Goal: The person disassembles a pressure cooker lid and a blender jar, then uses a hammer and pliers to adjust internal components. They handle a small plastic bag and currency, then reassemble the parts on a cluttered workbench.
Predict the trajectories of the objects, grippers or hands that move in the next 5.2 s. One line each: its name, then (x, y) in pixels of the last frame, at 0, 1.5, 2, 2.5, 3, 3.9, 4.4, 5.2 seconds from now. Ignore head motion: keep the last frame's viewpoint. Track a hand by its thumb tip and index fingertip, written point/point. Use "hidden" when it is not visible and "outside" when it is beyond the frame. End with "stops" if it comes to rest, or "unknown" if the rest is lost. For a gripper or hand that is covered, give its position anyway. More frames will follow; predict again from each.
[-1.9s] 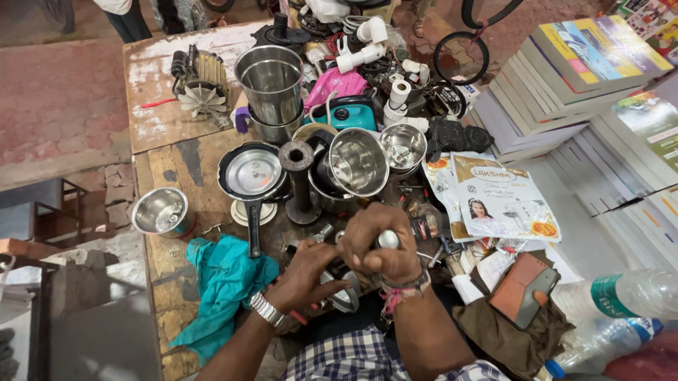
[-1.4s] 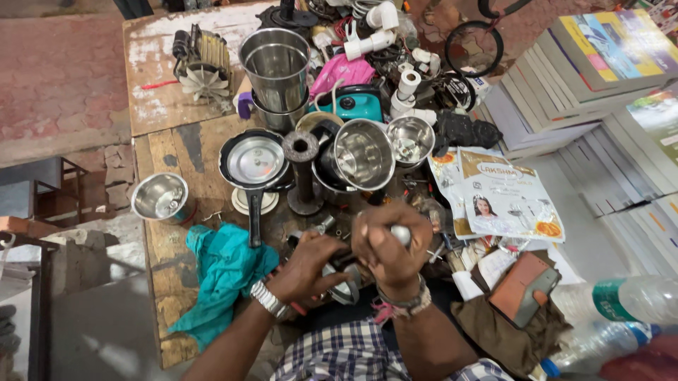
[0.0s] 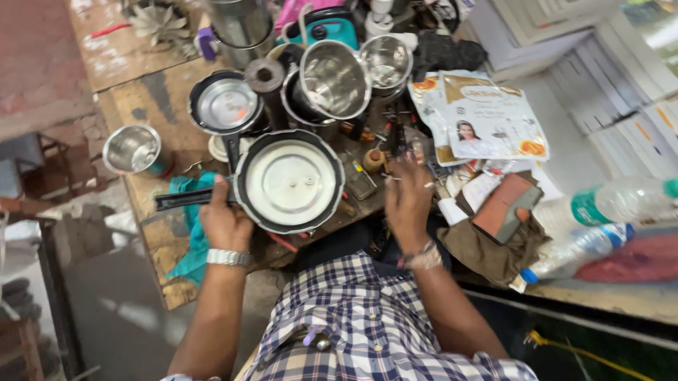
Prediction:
steel pressure cooker lid with black handle: (289, 182) (289, 191) (291, 201) (290, 199) (284, 201) stops
worn black rubber gasket ring: (289, 182) (309, 193) (234, 146) (211, 113) stops
white and gold Lakshmi gasket packet: (428, 114) (428, 114) (428, 114) (428, 114) (428, 114) (425, 151) (431, 133) (347, 222)
white and gold Lakshmi gasket packet: (493, 120) (493, 120) (493, 120) (493, 120) (487, 121) (502, 163) stops
left hand: (220, 173)/(226, 176) (222, 169)/(237, 175) (224, 186)/(241, 179) (253, 206)/(236, 196) (272, 211)/(264, 209) (372, 241)/(370, 227) (369, 243)/(364, 224) (332, 222)/(329, 205)
right hand: (391, 180)/(393, 166) (302, 221)/(296, 212) (258, 223)/(252, 213) (294, 180)/(295, 172) (433, 159)/(442, 145) (416, 207)/(412, 171) (431, 171)/(435, 162) (367, 214)/(350, 203)

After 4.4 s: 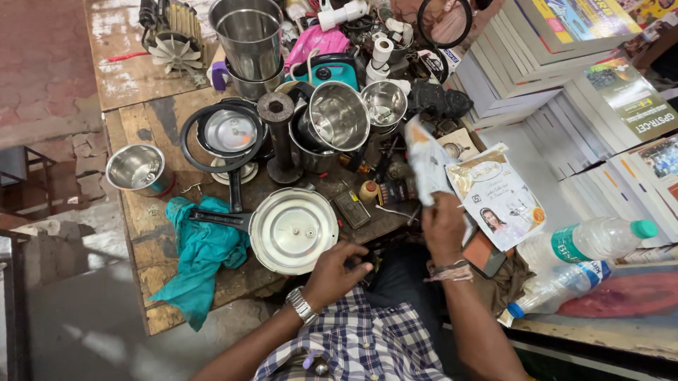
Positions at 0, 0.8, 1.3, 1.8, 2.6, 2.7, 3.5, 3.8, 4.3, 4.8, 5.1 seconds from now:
new dark grey rubber gasket ring: hidden hidden hidden hidden hidden hidden hidden hidden (452, 206) (557, 198) (365, 205)
white and gold Lakshmi gasket packet: (429, 167) (358, 241) (401, 313) (402, 323) (387, 274) (382, 272) (341, 210) (344, 234) (405, 243) (449, 178) (448, 181)
left hand: (370, 268)/(365, 250) (348, 239)/(347, 223) (349, 330)/(354, 334) (348, 364)/(349, 374) (382, 261)/(359, 258) (380, 253)/(356, 252) (299, 218)/(301, 195) (312, 227)/(318, 215) (335, 248)/(339, 255) (396, 216)/(387, 214) (277, 213)/(306, 212)
right hand: (429, 203)/(433, 194) (378, 234)/(363, 222) (453, 349)/(444, 352) unknown

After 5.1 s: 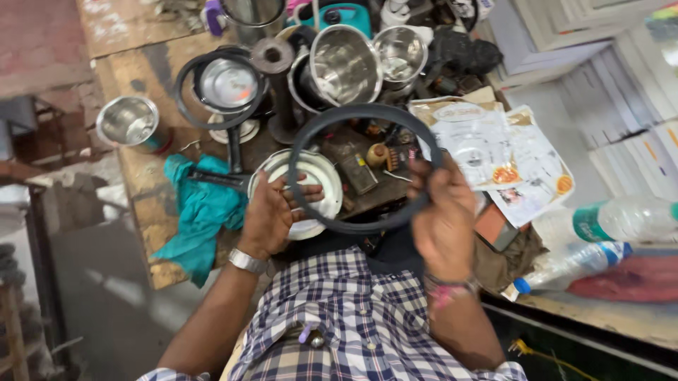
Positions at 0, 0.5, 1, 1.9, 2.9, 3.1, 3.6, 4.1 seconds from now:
steel pressure cooker lid with black handle: (299, 193) (299, 193) (283, 195) (305, 181) (315, 186) (313, 184) (307, 188) (328, 166)
new dark grey rubber gasket ring: (366, 168) (303, 173) (292, 193) (310, 179) (323, 185) (321, 183) (316, 187) (331, 165)
left hand: (273, 174)/(304, 174) (246, 188)/(250, 179) (242, 196)/(242, 185) (261, 173)/(276, 165) (282, 161)/(297, 168) (279, 156)/(298, 158) (280, 156)/(292, 152) (301, 215)/(303, 203)
right hand: (438, 174)/(437, 151) (364, 191)/(355, 179) (336, 208)/(334, 194) (356, 182)/(360, 155) (344, 148)/(352, 140) (340, 151)/(346, 139) (335, 160)/(339, 146) (373, 124)/(374, 99)

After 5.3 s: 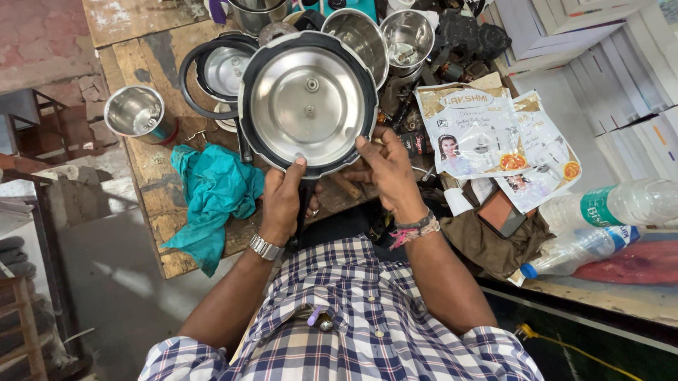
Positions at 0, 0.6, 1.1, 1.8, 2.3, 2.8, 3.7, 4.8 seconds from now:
steel pressure cooker lid with black handle: (308, 104) (316, 113) (319, 118) outside (154, 19) (149, 23) (131, 37) (131, 37)
new dark grey rubber gasket ring: (308, 104) (316, 113) (319, 118) outside (154, 19) (149, 23) (131, 37) (131, 37)
white and gold Lakshmi gasket packet: (471, 131) (471, 131) (471, 131) (471, 131) (471, 131) (471, 131) (471, 131) (512, 139)
white and gold Lakshmi gasket packet: (546, 157) (546, 157) (546, 157) (546, 157) (546, 157) (546, 157) (546, 157) (555, 176)
left hand: (302, 162)/(315, 173) (322, 189)/(318, 179) (320, 196)/(313, 178) (138, 19)/(140, 31) (198, 31)/(193, 28) (200, 68)/(168, 46) (337, 235)/(335, 226) (345, 234)/(345, 228)
right hand: (359, 143)/(362, 132) (311, 180)/(311, 168) (354, 168)/(346, 162) (344, 223)/(344, 207) (349, 236)/(347, 228) (346, 235)/(345, 229) (447, 187)/(456, 174) (478, 162)/(498, 134)

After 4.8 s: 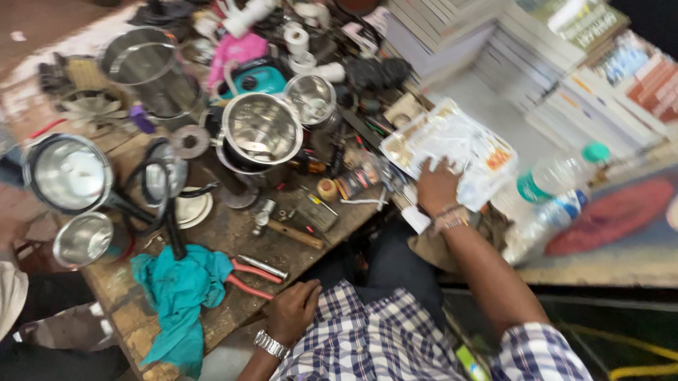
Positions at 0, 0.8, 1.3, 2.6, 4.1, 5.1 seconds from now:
white and gold Lakshmi gasket packet: (440, 148) (318, 242) (287, 263) (321, 241) (321, 267) hidden
white and gold Lakshmi gasket packet: (487, 169) (336, 213) (304, 207) (323, 252) (374, 244) hidden
left hand: (318, 289)/(316, 283) (317, 251)/(319, 240) (279, 280)/(288, 242) (258, 246)/(266, 241) (317, 276)/(318, 264) (279, 254)/(267, 245)
right hand: (421, 178)/(428, 147) (379, 237)/(401, 186) (350, 268)/(331, 215) (387, 208)/(368, 202) (368, 269)/(350, 253) (370, 185)/(367, 181)

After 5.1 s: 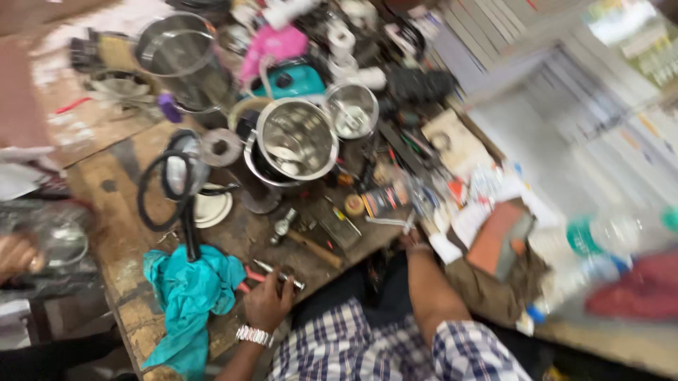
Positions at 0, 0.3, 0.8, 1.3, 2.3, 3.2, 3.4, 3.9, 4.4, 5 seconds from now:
small dark rectangular box: (339, 228) (339, 228) (339, 228) (339, 228) (339, 228) (339, 228) (337, 229) (430, 180) (434, 156) (434, 156)
round white plastic jar lid: (211, 206) (211, 206) (211, 206) (211, 206) (211, 206) (211, 206) (211, 206) (211, 206) (214, 203) (82, 215)
left hand: (295, 273)/(283, 261) (294, 269)/(285, 263) (294, 269)/(286, 269) (294, 273)/(286, 275) (299, 277)/(285, 282) (287, 280)/(279, 278) (287, 281)/(280, 275) (286, 282)/(279, 277) (214, 219)/(213, 214) (55, 221)/(83, 227)
right hand: (397, 207)/(394, 202) (393, 191)/(391, 184) (389, 194)/(391, 184) (346, 265)/(351, 270) (366, 362)/(366, 350) (347, 221)/(357, 197) (337, 249)/(357, 226) (428, 208)/(443, 189) (421, 176)/(441, 150) (338, 246)/(337, 227)

